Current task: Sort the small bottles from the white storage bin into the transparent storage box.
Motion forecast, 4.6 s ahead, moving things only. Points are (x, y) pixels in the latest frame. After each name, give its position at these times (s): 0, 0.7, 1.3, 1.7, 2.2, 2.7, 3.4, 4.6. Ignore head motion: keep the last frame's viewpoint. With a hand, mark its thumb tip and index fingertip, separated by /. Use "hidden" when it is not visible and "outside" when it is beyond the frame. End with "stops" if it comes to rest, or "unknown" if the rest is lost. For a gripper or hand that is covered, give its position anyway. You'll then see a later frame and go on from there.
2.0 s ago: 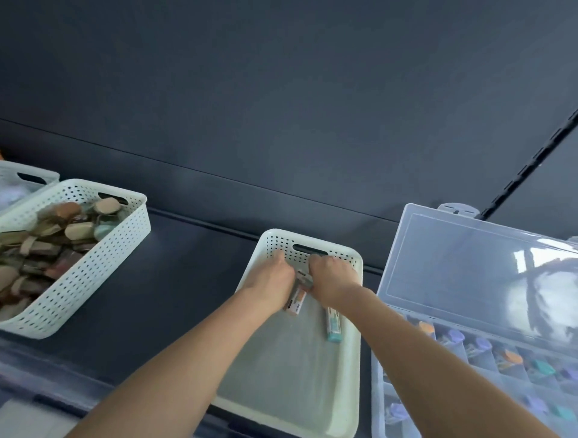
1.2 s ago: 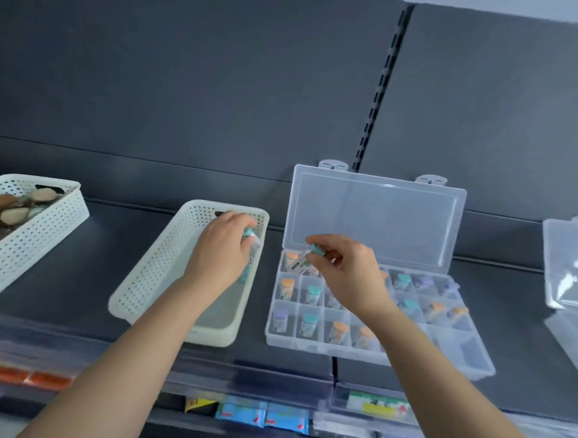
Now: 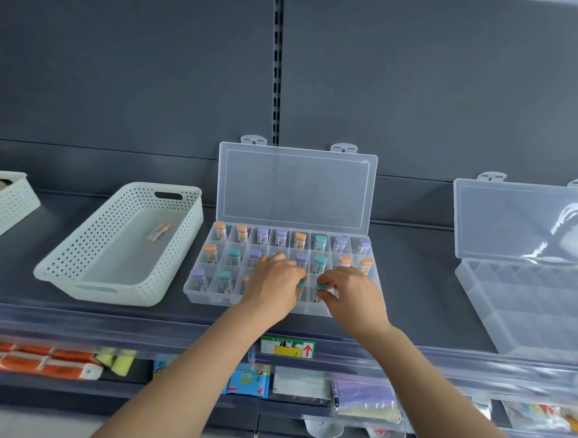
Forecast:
small bottle with orange cap: (159, 232) (159, 232) (159, 232) (161, 231) (168, 214) (176, 194) (334, 255) (353, 295)
small bottle with teal cap: (178, 243) (178, 243) (178, 243) (164, 231) (146, 215) (185, 195) (357, 263) (375, 297)
left hand: (302, 279)/(308, 270) (273, 259)/(273, 250) (157, 220)/(149, 223) (161, 225)/(155, 233) (150, 220)/(160, 216) (182, 190)/(185, 188) (334, 253)/(335, 251) (353, 288)/(354, 286)
right hand: (317, 287)/(316, 278) (287, 265)/(289, 255) (158, 223)/(166, 213) (174, 250)/(177, 228) (142, 213)/(163, 218) (189, 189)/(197, 193) (356, 257)/(351, 251) (370, 288)/(366, 281)

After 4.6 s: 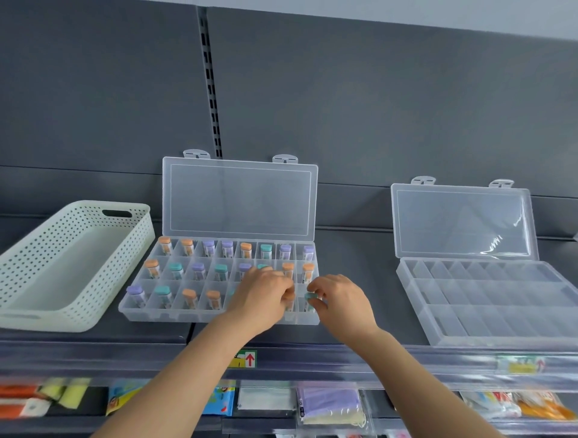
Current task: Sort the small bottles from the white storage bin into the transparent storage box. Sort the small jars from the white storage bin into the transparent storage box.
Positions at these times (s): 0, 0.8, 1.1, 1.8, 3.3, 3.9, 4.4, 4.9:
cream perforated basket: outside outside outside outside outside outside outside (51, 356)
left hand: (293, 293)/(295, 292) (174, 294)/(172, 273) (27, 327)/(22, 307) outside outside outside outside outside/(11, 280)
right hand: (309, 292)/(307, 286) (224, 287)/(225, 255) (105, 307)/(107, 275) outside outside outside outside (109, 393)/(147, 354)

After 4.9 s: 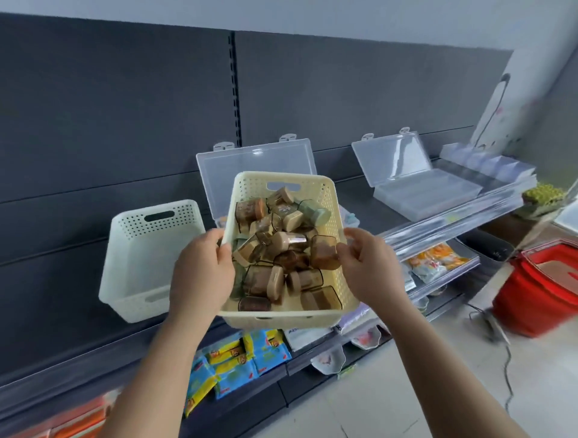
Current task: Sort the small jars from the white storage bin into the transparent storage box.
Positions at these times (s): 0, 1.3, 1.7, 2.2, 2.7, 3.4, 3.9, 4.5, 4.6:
cream perforated basket: (284, 252) (388, 183) (384, 189) (372, 188) (377, 184) stops
small brown translucent jar: hidden hidden hidden hidden hidden (363, 187) (388, 171) (397, 161) (399, 159)
small brown translucent jar: hidden hidden hidden hidden hidden (373, 183) (400, 160) (405, 167) (406, 166)
left hand: (223, 239)/(224, 226) (355, 183)/(348, 179) (354, 192)/(345, 191) (343, 192)/(335, 194) (357, 189)/(345, 180) (362, 184)/(350, 179) (384, 167)/(380, 165) (399, 166)/(391, 154) (400, 164)/(393, 155)
right hand: (341, 240)/(340, 225) (411, 173)/(403, 170) (397, 180)/(389, 177) (386, 180)/(379, 177) (370, 187)/(358, 185) (371, 188)/(364, 184) (396, 165)/(391, 157) (401, 171)/(394, 163) (401, 172)/(396, 165)

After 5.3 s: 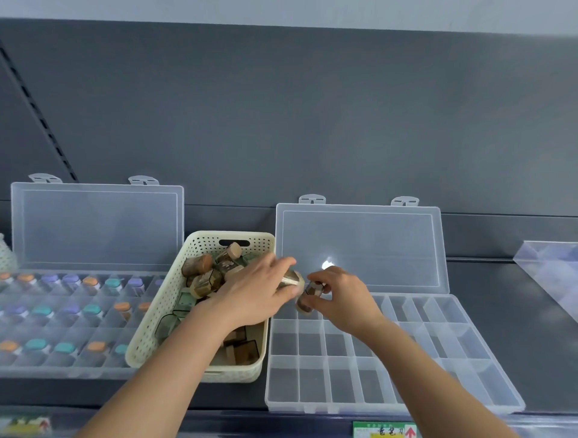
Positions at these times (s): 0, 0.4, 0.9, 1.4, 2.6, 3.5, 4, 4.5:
small brown translucent jar: (290, 282) (287, 301) (289, 307) stops
small brown translucent jar: hidden hidden hidden hidden (216, 289) (287, 329) (289, 339) (286, 337)
small brown translucent jar: hidden hidden hidden hidden (246, 299) (314, 331) (312, 339) (310, 341)
left hand: (302, 284)/(298, 255) (289, 301)/(295, 280) (288, 301)/(293, 291) (289, 285)/(294, 269) (234, 288)/(232, 265) (294, 330)/(303, 299) (291, 335)/(292, 321) (295, 331)/(295, 310)
right hand: (302, 295)/(306, 278) (309, 302)/(304, 284) (309, 300)/(307, 302) (298, 293)/(288, 282) (249, 288)/(240, 280) (302, 340)/(314, 315) (300, 344)/(309, 323) (290, 327)/(297, 315)

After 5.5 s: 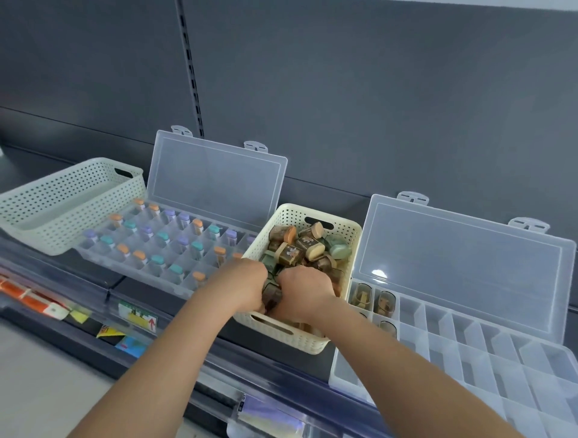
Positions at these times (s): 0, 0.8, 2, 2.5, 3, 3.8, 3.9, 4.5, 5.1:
small brown translucent jar: (270, 292) (311, 271) (348, 362) stops
small brown translucent jar: hidden (336, 279) (376, 372) (378, 374) stops
small brown translucent jar: hidden hidden hidden hidden (292, 291) (333, 256) (352, 260) (425, 305) (413, 310)
small brown translucent jar: hidden hidden hidden hidden (308, 321) (366, 281) (397, 284) (456, 315) (442, 319)
left hand: (262, 303)/(250, 299) (329, 287)/(336, 265) (369, 374)/(376, 346) (374, 363)/(381, 331) (294, 306)/(291, 293) (338, 263)/(342, 233) (359, 265)/(362, 230) (433, 309)/(435, 281) (425, 317)/(422, 294)
right hand: (272, 302)/(284, 295) (323, 295)/(331, 274) (361, 374)/(374, 357) (358, 362)/(382, 349) (312, 307)/(310, 305) (354, 284)/(367, 259) (385, 286)/(397, 264) (448, 319)/(449, 295) (431, 322)/(446, 323)

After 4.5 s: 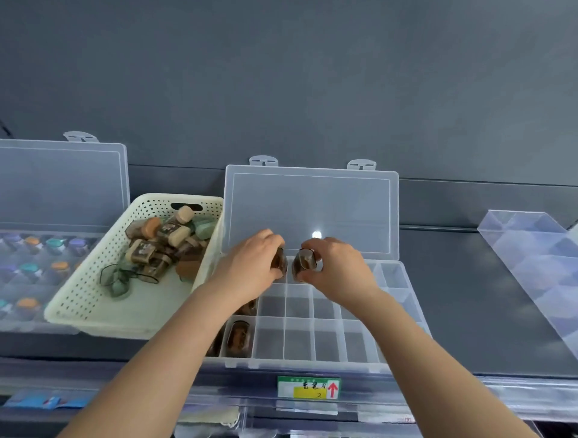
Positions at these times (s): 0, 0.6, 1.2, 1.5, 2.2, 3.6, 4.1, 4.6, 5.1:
small brown translucent jar: hidden hidden hidden (147, 251) (132, 232) (272, 295) (274, 297) (273, 301) (267, 309)
small brown translucent jar: hidden hidden hidden hidden (169, 220) (299, 291) (300, 298) (297, 300) hidden
left hand: (285, 263)/(286, 237) (284, 272)/(284, 251) (207, 245)/(207, 233) (146, 263)/(153, 235) (150, 245)/(151, 211) (286, 304)/(281, 259) (284, 294)/(285, 259) (285, 298)/(281, 277) (189, 242)/(192, 224)
right hand: (298, 268)/(300, 246) (291, 275)/(305, 271) (230, 262)/(232, 241) (171, 255)/(181, 243) (169, 226)/(168, 202) (290, 299)/(293, 271) (292, 297)/(296, 285) (287, 295)/(296, 286) (212, 260)/(213, 255)

